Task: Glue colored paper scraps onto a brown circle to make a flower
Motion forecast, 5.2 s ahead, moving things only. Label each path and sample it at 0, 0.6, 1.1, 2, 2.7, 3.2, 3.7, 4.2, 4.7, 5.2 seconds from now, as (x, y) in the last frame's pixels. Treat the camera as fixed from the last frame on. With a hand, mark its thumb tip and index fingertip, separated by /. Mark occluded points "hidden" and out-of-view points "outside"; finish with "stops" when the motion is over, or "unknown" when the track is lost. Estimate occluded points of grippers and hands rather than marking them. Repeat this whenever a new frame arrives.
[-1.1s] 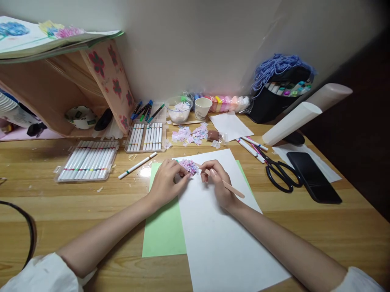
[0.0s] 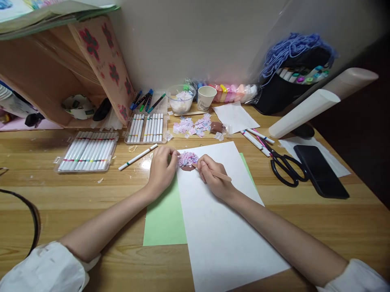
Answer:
wooden craft stick: (214, 174) (193, 141) (218, 141) (198, 128) (210, 154) (228, 169) (213, 176) (211, 173) (210, 170) (191, 146)
left hand: (176, 152)/(178, 158) (174, 152)/(177, 158) (173, 152)/(177, 158) (172, 152)/(176, 159) (184, 157)/(182, 158) (186, 171)/(185, 174) (185, 167)/(183, 171) (185, 166)/(183, 169) (174, 158)/(177, 158) (172, 158)/(176, 159)
right hand: (201, 162)/(201, 171) (183, 140)/(192, 154) (208, 134)/(208, 137) (192, 133)/(195, 132) (187, 150)/(198, 150) (216, 152)/(207, 153) (196, 168)/(201, 174) (194, 165)/(198, 169) (194, 162)/(198, 167) (180, 144)/(188, 156)

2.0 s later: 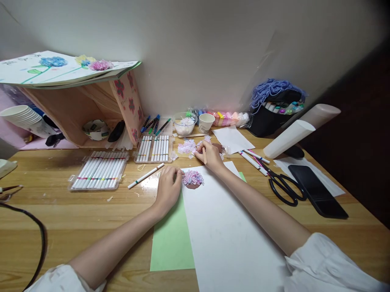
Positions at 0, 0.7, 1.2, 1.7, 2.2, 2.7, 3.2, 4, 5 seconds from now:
wooden craft stick: (201, 148) (214, 174) (232, 187) (218, 195) (216, 192) (215, 188) (197, 165) (211, 155) (203, 162)
left hand: (180, 171)/(182, 177) (191, 176)/(189, 176) (193, 190)/(192, 192) (191, 186)/(190, 189) (191, 184)/(189, 187) (181, 177)/(183, 177) (179, 177)/(182, 177) (176, 177)/(181, 176) (180, 174)/(182, 172)
right hand: (196, 153)/(199, 152) (194, 170)/(203, 170) (220, 172)/(212, 173) (202, 187)/(206, 192) (200, 184)/(204, 188) (200, 181)/(204, 185) (187, 164)/(194, 175) (201, 149)/(196, 153) (187, 167)/(190, 162)

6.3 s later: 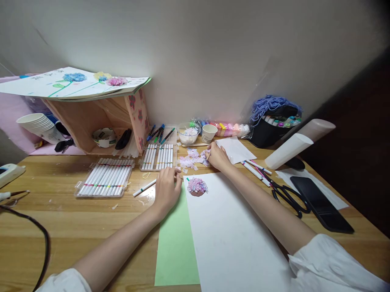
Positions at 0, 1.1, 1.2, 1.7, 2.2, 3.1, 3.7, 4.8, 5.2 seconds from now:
wooden craft stick: (213, 148) (235, 163) (230, 168) (232, 180) (228, 201) (223, 190) (222, 182) (221, 201) (222, 206)
left hand: (177, 176)/(181, 174) (178, 176)/(181, 176) (179, 176)/(182, 176) (190, 188)/(192, 187) (205, 202)/(204, 206) (204, 202)/(203, 205) (201, 199)/(200, 203) stops
right hand: (207, 152)/(206, 149) (225, 159)/(232, 158) (222, 167)/(228, 165) (218, 177)/(227, 178) (213, 198)/(222, 202) (217, 188)/(220, 192) (213, 179)/(220, 181) (214, 196)/(217, 206) (209, 205)/(216, 209)

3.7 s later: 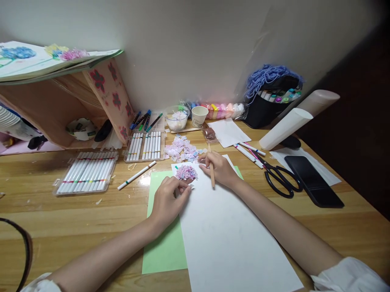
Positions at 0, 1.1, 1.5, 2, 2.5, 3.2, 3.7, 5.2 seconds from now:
wooden craft stick: (211, 168) (208, 189) (209, 194) (220, 186) (216, 186) (202, 158) (206, 167) (203, 167)
left hand: (188, 187)/(188, 191) (189, 185)/(190, 191) (187, 186)/(187, 190) (187, 179)/(186, 183) (186, 178)/(186, 180) (180, 176)/(181, 185) (196, 195)/(187, 206) (195, 195)/(188, 206)
right hand: (202, 165)/(208, 167) (201, 184)/(204, 193) (196, 193)/(203, 197) (205, 182)/(204, 182) (204, 185)/(205, 185) (195, 160)/(199, 165) (198, 165)/(203, 172) (194, 164)/(198, 172)

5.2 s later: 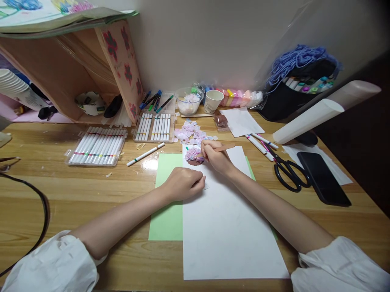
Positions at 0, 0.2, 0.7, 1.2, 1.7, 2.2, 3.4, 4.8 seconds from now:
wooden craft stick: (213, 152) (224, 154) (240, 168) (228, 174) (227, 173) (226, 166) (225, 156) (215, 142)
small lilac paper square: (205, 187) (205, 187) (207, 185) (202, 164) (202, 163) (201, 161) hidden hidden
left hand: (202, 178)/(193, 187) (199, 173)/(191, 184) (203, 182)/(200, 183) (197, 162)/(195, 163) (200, 162)/(198, 163) (198, 157)/(194, 162) (207, 183)/(198, 189) (207, 181)/(198, 187)
right hand: (204, 148)/(208, 155) (213, 152)/(215, 160) (227, 163)/(227, 169) (216, 168)/(217, 175) (215, 164)/(218, 172) (214, 160)/(216, 167) (214, 151)/(217, 160) (205, 142)/(203, 141)

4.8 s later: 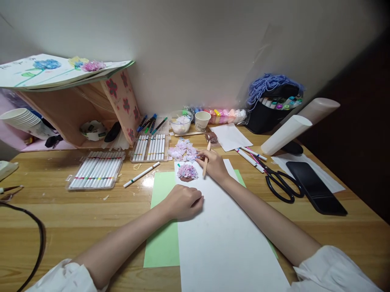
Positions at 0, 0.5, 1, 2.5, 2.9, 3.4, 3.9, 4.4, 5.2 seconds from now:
wooden craft stick: (207, 159) (215, 165) (212, 178) (207, 202) (208, 199) (206, 187) (207, 189) (203, 183) (215, 167)
left hand: (201, 198)/(193, 205) (192, 181)/(188, 190) (194, 178)/(192, 177) (183, 191)/(182, 193) (180, 188)/(180, 187) (180, 191)/(178, 199) (191, 211)/(183, 220) (191, 212)/(184, 219) (173, 156)/(173, 155)
right hand: (197, 159)/(196, 158) (202, 161)/(204, 159) (197, 178)/(199, 177) (198, 195)/(199, 205) (197, 192)/(199, 202) (196, 177)/(200, 191) (197, 179)/(198, 192) (192, 175)/(196, 189) (214, 154)/(210, 171)

